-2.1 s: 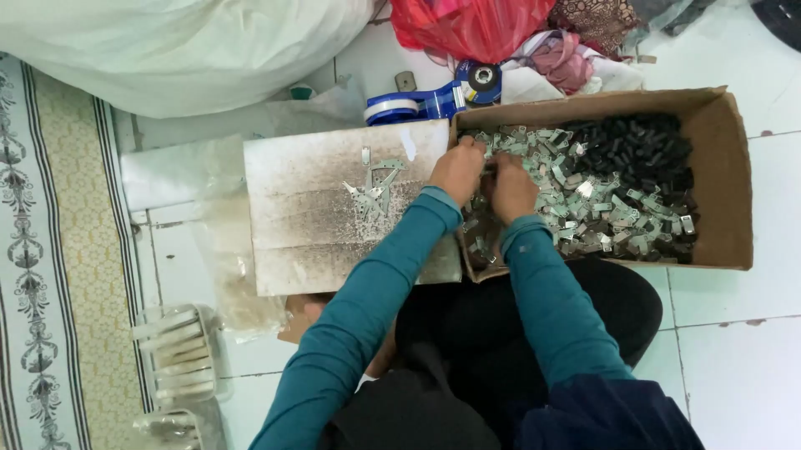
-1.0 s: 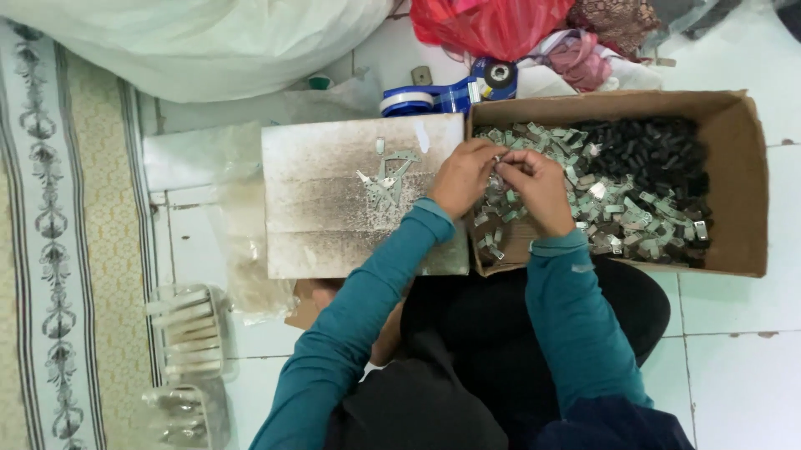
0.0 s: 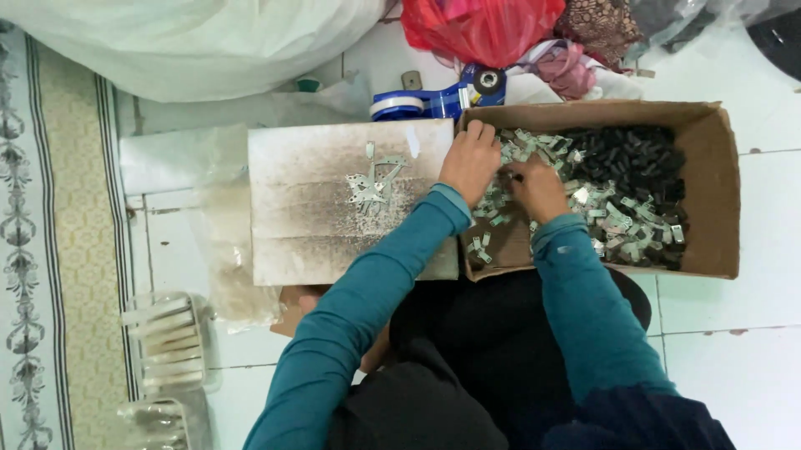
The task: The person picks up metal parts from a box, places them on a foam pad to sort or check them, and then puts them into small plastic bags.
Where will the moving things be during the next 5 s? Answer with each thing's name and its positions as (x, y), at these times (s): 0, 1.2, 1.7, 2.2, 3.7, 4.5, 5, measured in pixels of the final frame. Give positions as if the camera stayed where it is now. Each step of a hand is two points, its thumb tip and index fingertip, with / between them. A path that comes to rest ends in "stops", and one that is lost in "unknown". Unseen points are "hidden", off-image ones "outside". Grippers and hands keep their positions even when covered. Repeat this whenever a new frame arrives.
left hand: (484, 151)/(487, 148) (479, 168)/(480, 168) (457, 161)/(470, 151) (394, 162)/(404, 142) (449, 175)/(464, 161) (361, 189)/(363, 171) (370, 174)/(364, 154)
right hand: (513, 183)/(505, 169) (507, 170)/(509, 167) (472, 169)/(472, 163) (479, 154)/(476, 140) (468, 187)/(463, 174) (359, 146)/(368, 117) (362, 145)/(363, 117)

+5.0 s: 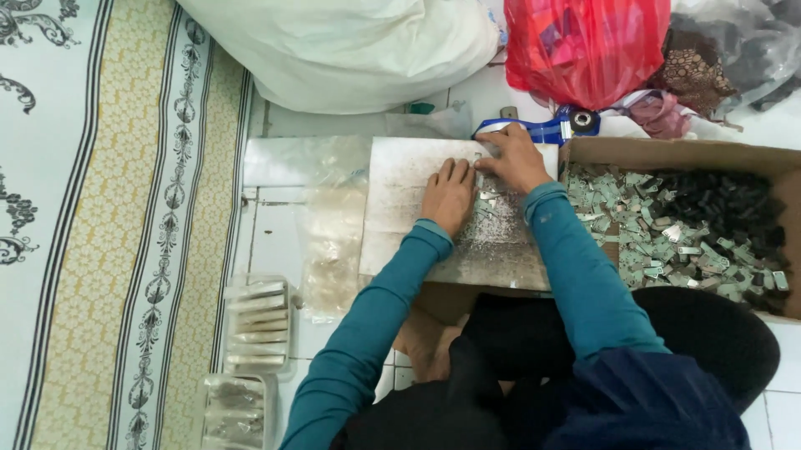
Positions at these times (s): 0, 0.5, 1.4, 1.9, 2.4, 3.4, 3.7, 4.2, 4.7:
clear plastic bag: (333, 247) (333, 247) (333, 247) (332, 235) (321, 231) (410, 184) (430, 211) (420, 209) (399, 187)
spare clear plastic bag: hidden hidden hidden (333, 241) (314, 240) (304, 98) (305, 157) (306, 228) (306, 228)
bunch of small metal plates: (483, 188) (493, 170) (464, 205) stops
left hand: (478, 188)/(472, 171) (489, 180)/(483, 155) (318, 212)/(320, 195) (334, 250)/(337, 235) (303, 225)/(313, 211) (297, 81)/(308, 81) (393, 174)/(380, 135) (410, 194)/(421, 168) (386, 182)/(402, 172)
right hand: (474, 161)/(477, 138) (486, 151)/(491, 140) (397, 192)/(396, 186) (350, 267)/(351, 260) (318, 200)/(325, 206) (444, 223)/(440, 216) (445, 217)/(454, 221) (439, 192)/(450, 199) (476, 169)/(476, 159)

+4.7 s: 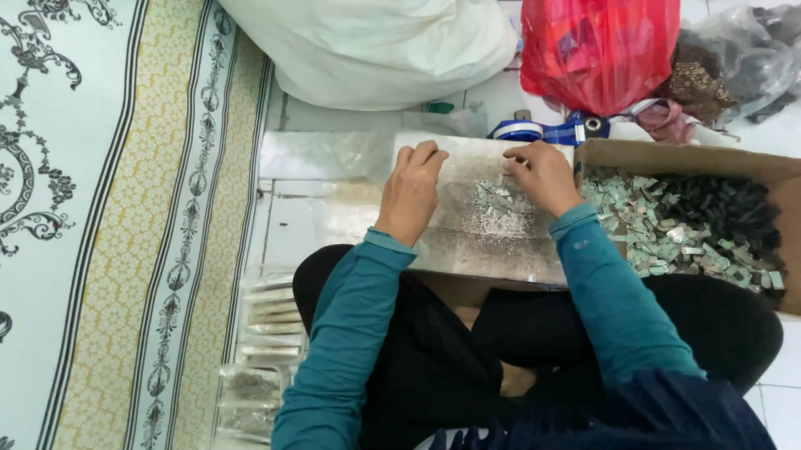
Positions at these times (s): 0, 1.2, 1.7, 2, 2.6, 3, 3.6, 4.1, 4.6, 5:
clear plastic bag: (438, 175) (444, 144) (480, 188) (455, 180) (462, 150) (469, 164) (449, 125) (486, 171) (479, 166) (434, 137)
small metal plate: hidden (508, 183) (520, 163) hidden hidden hidden hidden hidden hidden hidden
small metal plate: hidden hidden hidden hidden (503, 170) (471, 139) hidden hidden hidden hidden
small metal plate: hidden hidden hidden hidden hidden hidden (504, 192) (519, 147) hidden hidden
left hand: (428, 169)/(444, 160) (426, 142)/(445, 111) (469, 178)/(485, 157) (442, 162)/(457, 139) (451, 136)/(472, 108) (462, 149)/(473, 119) (446, 150)/(457, 106) (478, 166)/(491, 137) (466, 161)/(477, 132) (422, 156)/(429, 107)
right hand: (507, 162)/(506, 153) (505, 190)/(505, 178) (519, 164)/(527, 155) (505, 165)/(505, 156) (497, 177)/(502, 168) (499, 122)/(505, 113) (498, 198)/(502, 188) (517, 150)/(531, 138) (509, 149)/(514, 141) (482, 193)/(488, 186)

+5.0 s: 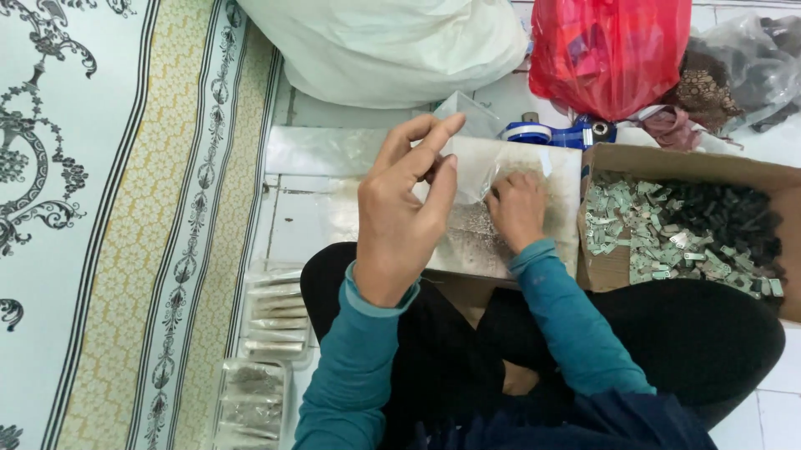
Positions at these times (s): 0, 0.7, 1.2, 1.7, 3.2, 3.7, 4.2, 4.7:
clear plastic bag: (469, 144) (485, 170) (467, 145) (487, 177) (496, 193) (470, 161) (496, 189) (490, 184)
bunch of small metal plates: (515, 200) (515, 200) (515, 200) (515, 200) (433, 211) hidden hidden hidden
small metal plate: hidden hidden (503, 182) (535, 167) hidden hidden hidden hidden
left hand: (445, 160)/(455, 111) (479, 164)/(488, 136) (453, 148)/(464, 107) (480, 169)/(490, 139) (509, 184)/(520, 156) (462, 162)/(471, 120) (495, 178)/(506, 148) (489, 176)/(498, 144)
right hand: (490, 196)/(496, 189) (511, 145)/(522, 132) (497, 181)/(517, 181) (563, 148)/(557, 145) (576, 169)/(580, 157) (525, 188)/(529, 179) (557, 178)/(563, 166) (543, 163)/(543, 155)

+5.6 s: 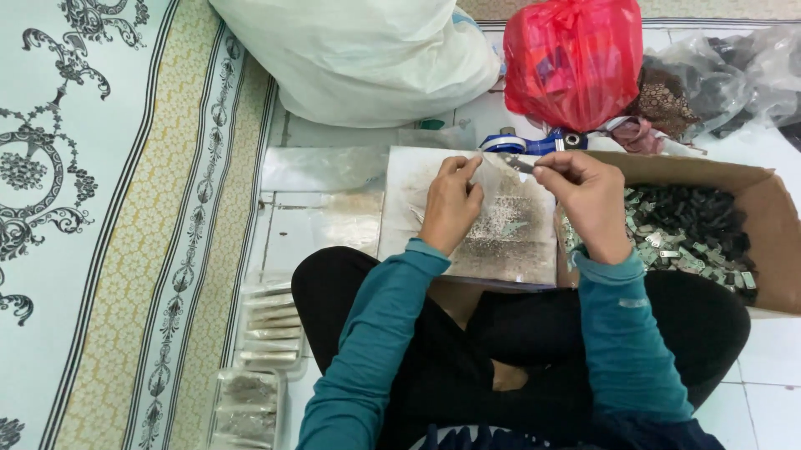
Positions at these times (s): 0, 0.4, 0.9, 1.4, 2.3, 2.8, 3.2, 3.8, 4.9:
clear plastic bag: (478, 190) (464, 178) (455, 165) (474, 162) (474, 174) (478, 165) (479, 165) (480, 214) (487, 215)
bunch of small metal plates: hidden hidden hidden hidden hidden (485, 208) (483, 203) (482, 192) (491, 192)
left hand: (473, 184)/(478, 158) (461, 173)/(464, 142) (447, 156)/(447, 121) (470, 160)/(472, 128) (459, 149)/(448, 110) (418, 160)/(417, 139) (422, 173)/(423, 152) (435, 181)/(446, 166) (466, 229)/(456, 221)
right hand: (534, 171)/(537, 161) (505, 155)/(497, 143) (507, 210)/(506, 202) (530, 166)/(530, 157) (457, 180)/(453, 186) (509, 160)/(494, 161) (505, 160)/(493, 162) (504, 238)/(497, 238) (505, 222)/(512, 240)

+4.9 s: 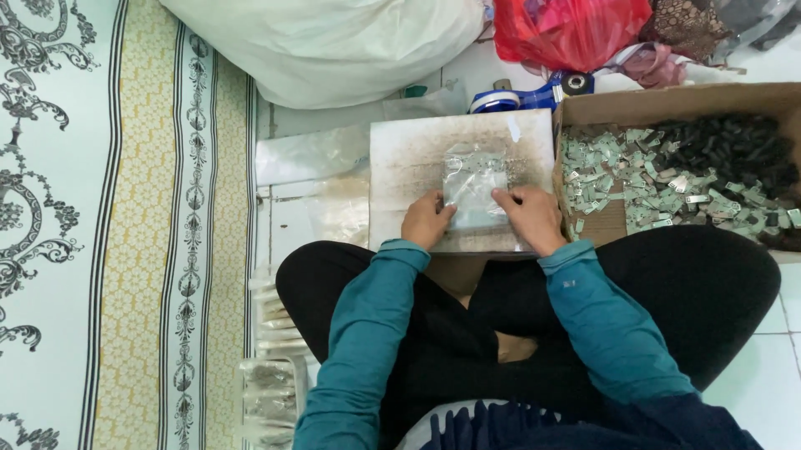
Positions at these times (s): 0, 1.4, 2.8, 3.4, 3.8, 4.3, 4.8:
clear plastic bag: (476, 188) (478, 178) (477, 172) stops
left hand: (454, 205)/(445, 197) (461, 182)/(454, 173) (456, 187)/(463, 184) (462, 185)/(463, 181) (467, 180)/(475, 177) (472, 192)/(485, 180) (472, 192)/(485, 182)
right hand: (494, 193)/(505, 211) (494, 186)/(499, 170) (496, 189)/(494, 185) (497, 180)/(500, 179) (492, 174)/(501, 171) (511, 142)/(513, 142) (550, 86)/(547, 85)

